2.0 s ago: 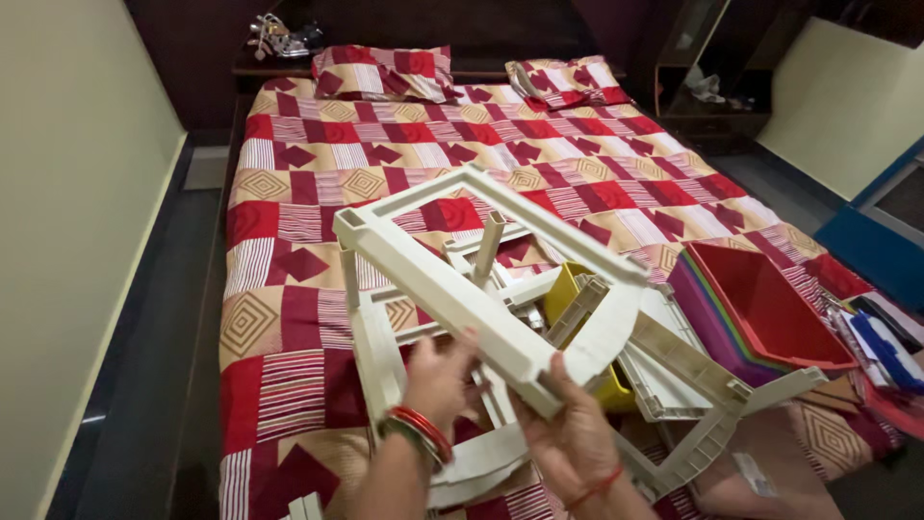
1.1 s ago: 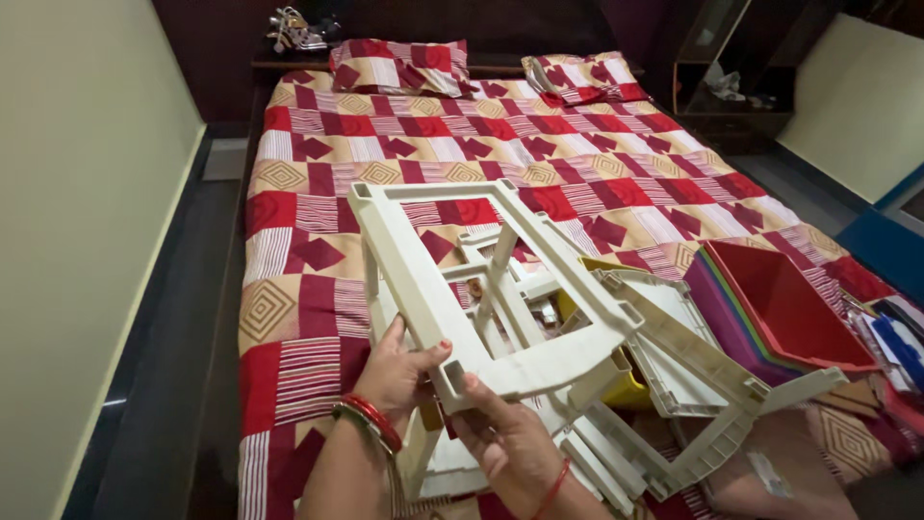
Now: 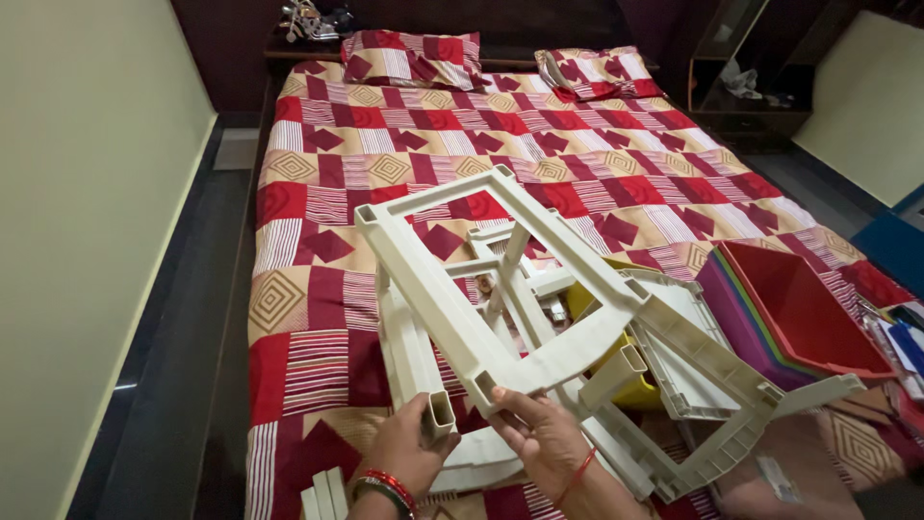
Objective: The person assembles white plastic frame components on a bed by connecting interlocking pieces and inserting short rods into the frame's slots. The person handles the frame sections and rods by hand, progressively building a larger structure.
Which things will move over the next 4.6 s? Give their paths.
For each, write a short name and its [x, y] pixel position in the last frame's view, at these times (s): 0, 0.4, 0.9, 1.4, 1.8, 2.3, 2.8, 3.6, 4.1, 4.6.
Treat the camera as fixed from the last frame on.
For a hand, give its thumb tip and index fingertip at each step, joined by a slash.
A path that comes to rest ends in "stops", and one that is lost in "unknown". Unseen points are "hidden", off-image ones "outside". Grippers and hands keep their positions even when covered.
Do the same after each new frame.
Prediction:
white rectangular plastic frame: [495, 280] [490, 275] [475, 275] stops
short white hollow rod: [437, 419] [438, 429] [439, 432] [439, 440] [425, 344] [548, 355] [622, 376] [607, 391] [634, 370] [629, 336]
short white hollow rod: [611, 378] [611, 378] [611, 378] [611, 378] [611, 378] [611, 378] [655, 388] [603, 380] [599, 387] [595, 331]
left hand: [459, 438]/[443, 411] [456, 447]/[440, 420] [459, 438]/[444, 422] [458, 430]/[440, 430] [452, 351]/[440, 339] [581, 353]/[555, 351] [636, 401]/[585, 342] [621, 412]/[598, 383] [652, 381]/[633, 362] [633, 351]/[611, 332]
right hand: [503, 393]/[501, 393] [500, 406]/[504, 404] [451, 496]/[452, 442] [447, 447]/[451, 447] [452, 489]/[455, 460] [533, 453]/[527, 380] [628, 439]/[639, 402] [594, 417]/[581, 386] [586, 428]/[582, 393] [602, 373]/[595, 371]

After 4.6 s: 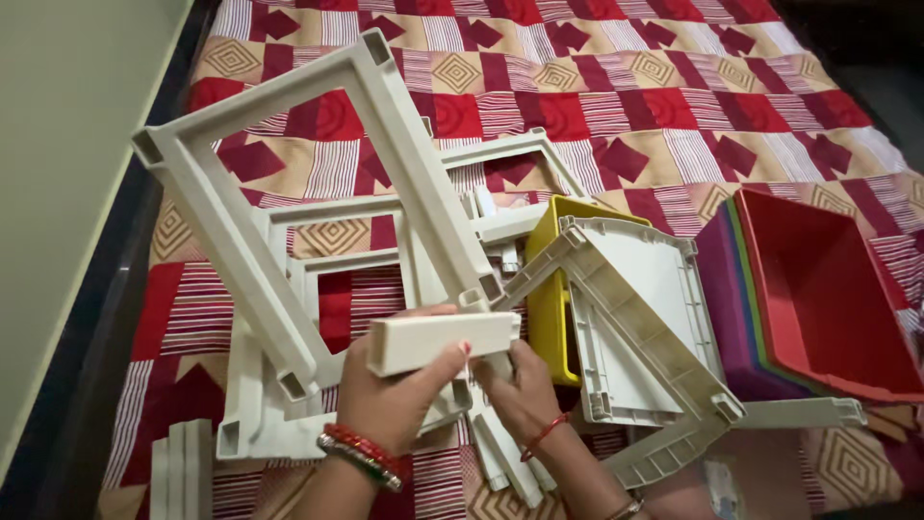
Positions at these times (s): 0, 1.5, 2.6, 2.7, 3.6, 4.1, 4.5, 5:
short white hollow rod: [440, 341] [393, 445] [149, 449] [139, 457] [133, 468] [131, 456] [129, 447] [126, 435]
short white hollow rod: [476, 306] [483, 401] [384, 421] stops
partly assembled white plastic rack: [339, 318] [339, 318] [339, 318] [339, 318] [283, 349] [194, 357] [194, 357] [237, 347]
left hand: [459, 357]/[449, 322] [414, 440]/[402, 409] [178, 451]/[174, 424] [178, 448]/[171, 424] [171, 457]/[160, 445] [188, 433]/[174, 416] [196, 418]/[194, 405] [231, 488]/[212, 421]
right hand: [473, 358]/[479, 350] [455, 407]/[476, 400] [270, 444]/[271, 422] [270, 447]/[272, 425] [172, 473]/[157, 425] [21, 467]/[48, 398] [40, 452]/[89, 413] [144, 441]/[169, 389]

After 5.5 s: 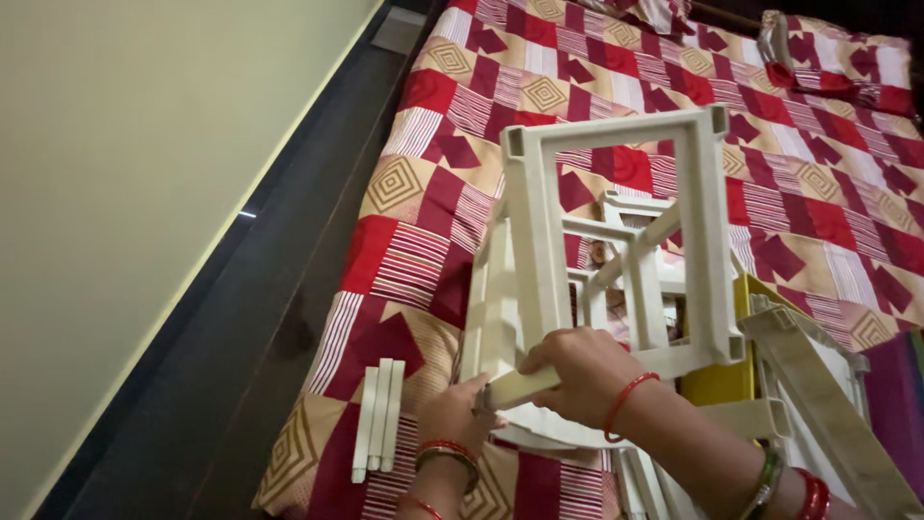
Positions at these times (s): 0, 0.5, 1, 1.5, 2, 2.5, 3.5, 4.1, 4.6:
white rectangular plastic frame: [624, 248] [624, 248] [624, 248] [622, 265] [636, 285] [714, 252] [675, 302] [677, 292] [684, 299]
short white hollow rod: [517, 387] [497, 396] [503, 399] [515, 407] stops
partly assembled white plastic rack: [563, 325] [562, 334] [569, 336] [578, 336] stops
left hand: [505, 419]/[490, 374] [509, 427]/[490, 375] [512, 428]/[473, 359] [500, 350]/[497, 308] [544, 328]/[520, 323] [600, 268]/[589, 276] [564, 277]/[539, 289] [521, 291]/[522, 283] [523, 385]/[514, 307]
right hand: [541, 402]/[525, 370] [511, 411]/[505, 381] [515, 420]/[511, 389] [555, 349]/[587, 304] [531, 380]/[572, 358] [568, 353]/[625, 328] [561, 438]/[560, 318] [550, 413]/[572, 305] [557, 411]/[571, 307]

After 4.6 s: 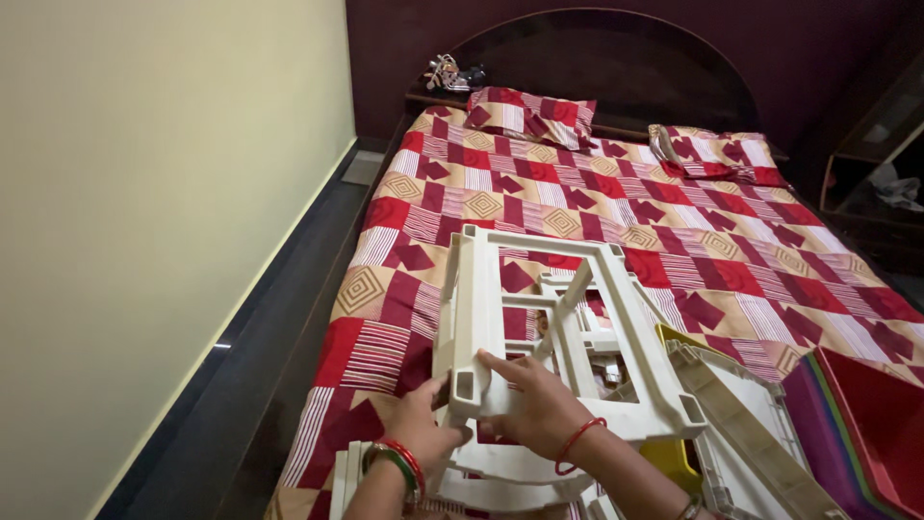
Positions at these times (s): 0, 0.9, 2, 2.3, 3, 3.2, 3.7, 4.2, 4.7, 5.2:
white rectangular plastic frame: [560, 332] [563, 327] [557, 340] [533, 331] [550, 332] [551, 329] [551, 330] [534, 329] [526, 332] [527, 331]
left hand: [465, 432]/[450, 371] [476, 435]/[455, 396] [532, 417]/[510, 338] [619, 439]/[622, 369] [672, 429]/[689, 398] [674, 431]/[678, 406] [674, 430]/[682, 401] [669, 433]/[676, 407] [665, 439]/[679, 405] [650, 451]/[663, 390]
right hand: [484, 438]/[482, 355] [497, 446]/[482, 367] [534, 451]/[539, 348] [620, 454]/[641, 354] [654, 450]/[649, 411] [658, 446]/[650, 404] [661, 448]/[654, 410] [657, 448]/[651, 413] [654, 451]/[646, 410] [691, 426]/[687, 374]

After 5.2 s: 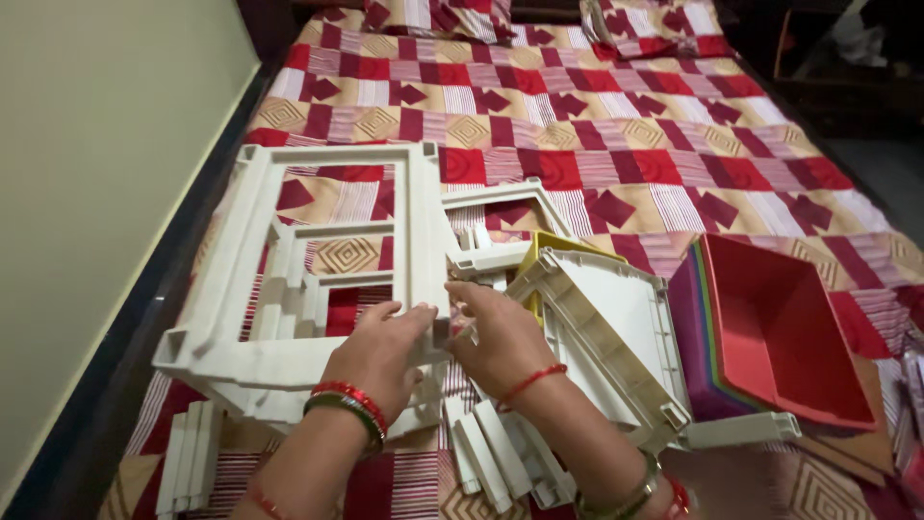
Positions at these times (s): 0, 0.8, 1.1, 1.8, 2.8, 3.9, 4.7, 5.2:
white rectangular plastic frame: [321, 260] [386, 231] stops
partly assembled white plastic rack: [332, 315] [332, 315] [332, 315] [332, 315] [332, 315] [332, 315] [332, 315] [350, 271]
left hand: [411, 373]/[433, 306] outside outside outside outside [51, 61]/[81, 38] [271, 140]/[299, 122] [298, 196]/[331, 178]
right hand: [449, 342]/[449, 286] outside outside outside outside [2, 47]/[38, 32] [259, 131]/[281, 116] [307, 180]/[339, 155]

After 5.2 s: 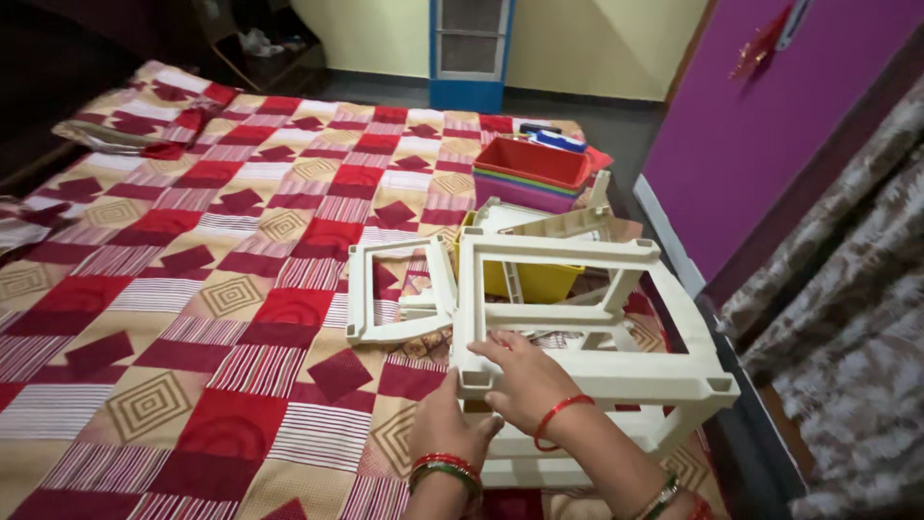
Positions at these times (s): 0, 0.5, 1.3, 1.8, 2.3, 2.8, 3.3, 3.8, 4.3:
white rectangular plastic frame: [585, 311] [565, 306] [565, 311] [564, 312] [564, 312] [567, 312] [562, 314] [558, 307] [553, 311]
partly assembled white plastic rack: [560, 390] [538, 382] [538, 381] [538, 378] [540, 382] [540, 383] [539, 382] [535, 378] [530, 383]
left hand: [499, 419]/[467, 377] [486, 415]/[464, 401] [487, 420]/[459, 378] [490, 408]/[470, 375] [490, 421]/[473, 399] [494, 426]/[474, 396] [493, 426]/[474, 390] [490, 427]/[472, 399] [477, 423]/[466, 393]
right hand: [492, 394]/[470, 341] [476, 410]/[448, 365] [484, 405]/[455, 372] [479, 405]/[454, 375] [480, 417]/[456, 382] [487, 419]/[457, 382] [478, 423]/[449, 381] [481, 421]/[452, 383] [467, 413]/[442, 371]

